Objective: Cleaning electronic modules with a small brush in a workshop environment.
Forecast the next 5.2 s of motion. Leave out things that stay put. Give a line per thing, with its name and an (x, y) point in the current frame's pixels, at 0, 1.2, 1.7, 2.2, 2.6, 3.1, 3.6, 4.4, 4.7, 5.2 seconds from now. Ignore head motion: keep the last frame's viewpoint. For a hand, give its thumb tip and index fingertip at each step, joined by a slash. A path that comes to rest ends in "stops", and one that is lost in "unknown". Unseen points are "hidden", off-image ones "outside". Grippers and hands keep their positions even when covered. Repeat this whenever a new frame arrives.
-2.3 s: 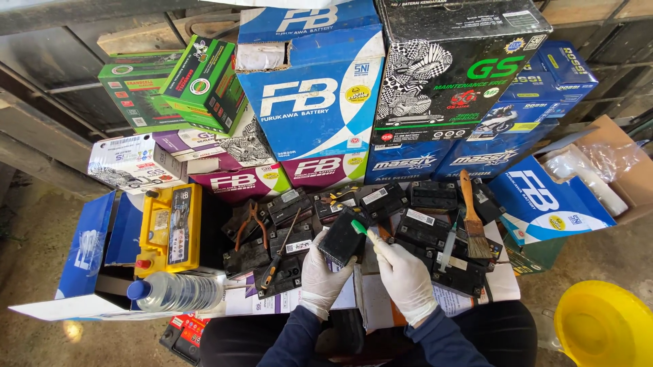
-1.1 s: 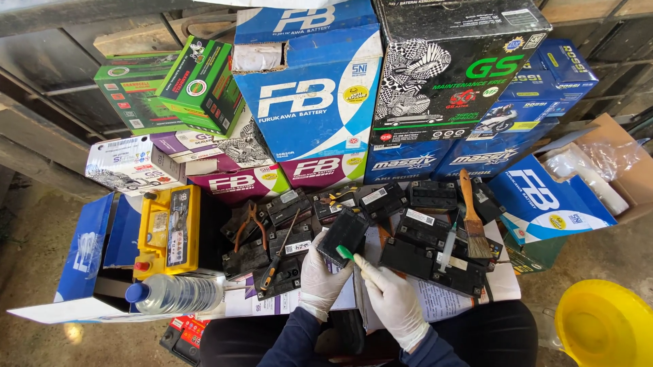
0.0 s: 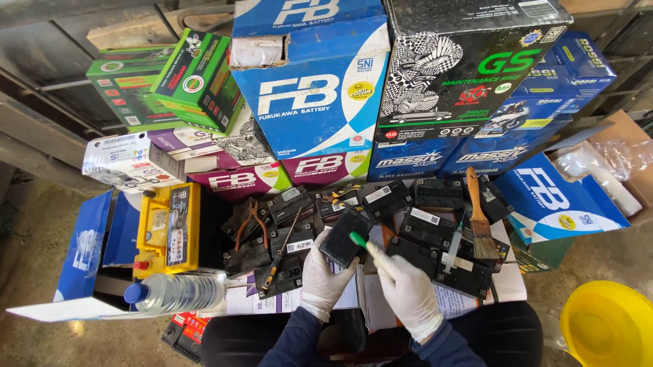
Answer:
green and white toothbrush: (370, 248) (377, 241) (375, 244) (369, 253) (360, 264) (367, 256) (370, 250) (375, 262) (377, 248) (356, 262)
right hand: (380, 265)/(371, 243) (387, 257)/(377, 237) (384, 260)/(376, 240) (378, 271)/(370, 249) (372, 280)/(361, 261) (377, 273)/(368, 253) (378, 265)/(370, 245) (385, 277)/(377, 258) (387, 263)/(379, 243) (368, 276)/(357, 257)

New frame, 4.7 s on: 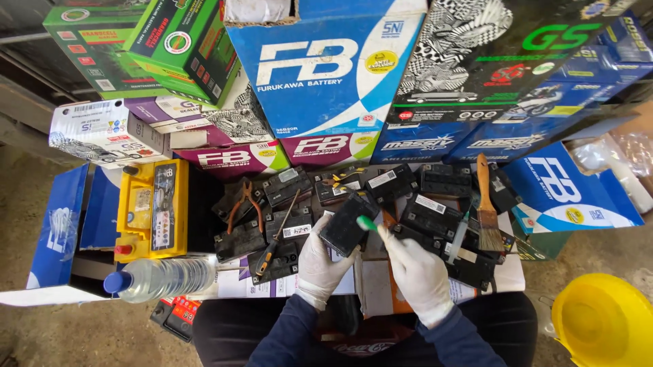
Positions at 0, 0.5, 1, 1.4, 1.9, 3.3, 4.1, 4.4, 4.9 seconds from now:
green and white toothbrush: (381, 231) (358, 245) (366, 224) (370, 213) (349, 234) (370, 203) (353, 225) (354, 236) (377, 217)
right hand: (390, 247)/(383, 226) (370, 260)/(359, 241) (377, 241)/(369, 218) (379, 232)/(369, 212) (361, 249)/(347, 232) (381, 223)/(368, 201) (367, 243)/(353, 229) (366, 251)/(355, 239) (388, 235)/(376, 216)

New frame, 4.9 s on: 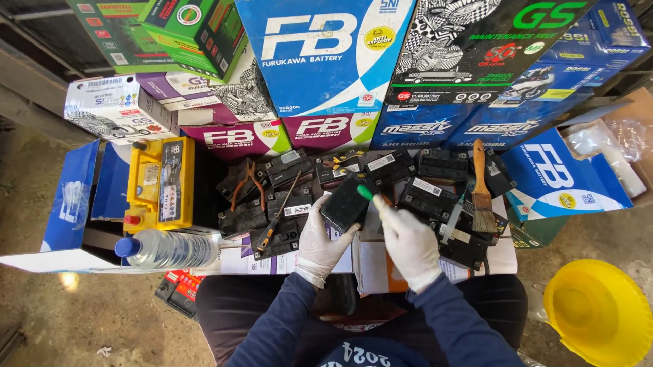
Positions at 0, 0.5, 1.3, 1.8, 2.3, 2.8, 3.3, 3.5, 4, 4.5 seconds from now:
green and white toothbrush: (377, 201) (373, 203) (340, 221) (343, 216) (350, 219) (349, 222) (372, 212) (360, 205) (348, 217) (343, 212)
right hand: (386, 219)/(375, 200) (382, 220)/(371, 204) (351, 234)/(338, 216) (355, 230)/(343, 212) (362, 233)/(349, 224) (362, 237)/(349, 224) (385, 230)/(370, 215) (371, 221)/(356, 206) (360, 233)/(347, 221) (356, 225)/(338, 209)

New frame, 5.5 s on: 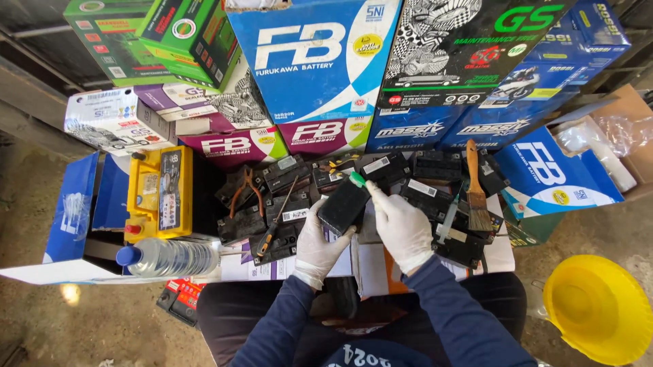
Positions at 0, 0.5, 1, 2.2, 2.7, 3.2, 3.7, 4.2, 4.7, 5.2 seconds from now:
green and white toothbrush: (369, 188) (368, 219) (377, 223) (369, 220) (354, 234) (369, 230) (373, 223) (356, 225) (360, 218) (348, 217)
left hand: (357, 230)/(325, 199) (356, 233)/(325, 201) (359, 234)/(325, 202) (354, 226)/(345, 188) (350, 231)/(327, 189) (353, 232)/(331, 192) (354, 233)/(323, 187) (355, 232)/(317, 185) stops
right hand: (378, 204)/(367, 183) (378, 232)/(370, 223) (386, 238)/(376, 222) (375, 238)/(372, 217) (369, 252)/(356, 231) (380, 247)/(371, 226) (385, 243)/(375, 221) (370, 245)/(358, 219) (370, 237)/(361, 211) (360, 241)/(348, 211)

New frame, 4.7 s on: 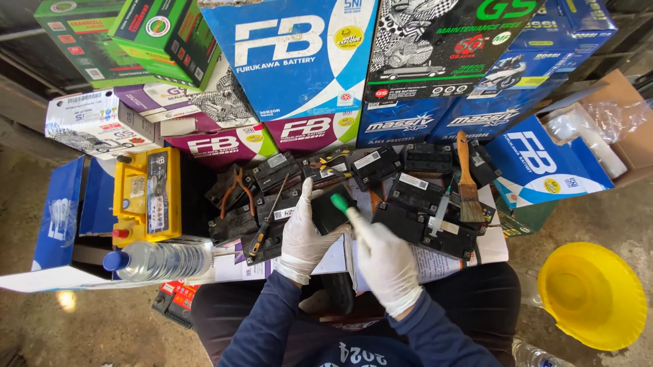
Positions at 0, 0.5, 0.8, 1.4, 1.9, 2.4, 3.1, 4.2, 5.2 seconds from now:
green and white toothbrush: (351, 213) (339, 212) (343, 207) (352, 199) (334, 214) (351, 197) (339, 238) (371, 218) (380, 213)
left hand: (347, 227)/(307, 179) (346, 227)/(305, 183) (347, 227)/(303, 181) (350, 229)/(305, 178) (347, 227)/(306, 179) (348, 228)/(302, 180) (346, 229)/(302, 183) (348, 229)/(306, 181) (348, 230)/(319, 186)
right hand: (362, 232)/(351, 206) (352, 236)/(338, 207) (354, 228)/(343, 200) (363, 222)/(351, 197) (347, 237)/(335, 216) (362, 220)/(352, 191) (354, 256)/(339, 235) (380, 238)/(373, 213) (389, 233)/(384, 209)

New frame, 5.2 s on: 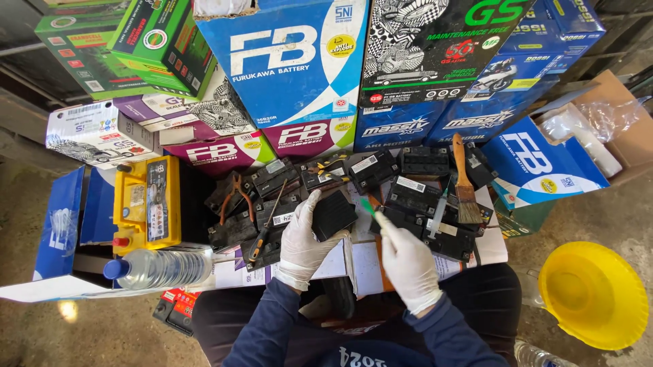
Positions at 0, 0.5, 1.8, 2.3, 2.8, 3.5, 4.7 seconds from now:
green and white toothbrush: (377, 216) (376, 218) (342, 241) (334, 235) (322, 224) (335, 240) (378, 235)
left hand: (346, 233)/(316, 190) (346, 233)/(317, 191) (338, 237)/(300, 194) (336, 236)/(315, 202) stops
right hand: (386, 235)/(381, 212) (386, 239)/(378, 213) (357, 260)/(343, 238) (347, 258)/(333, 231) (334, 246)/(323, 222) (348, 263)/(335, 236) (388, 256)/(379, 233)

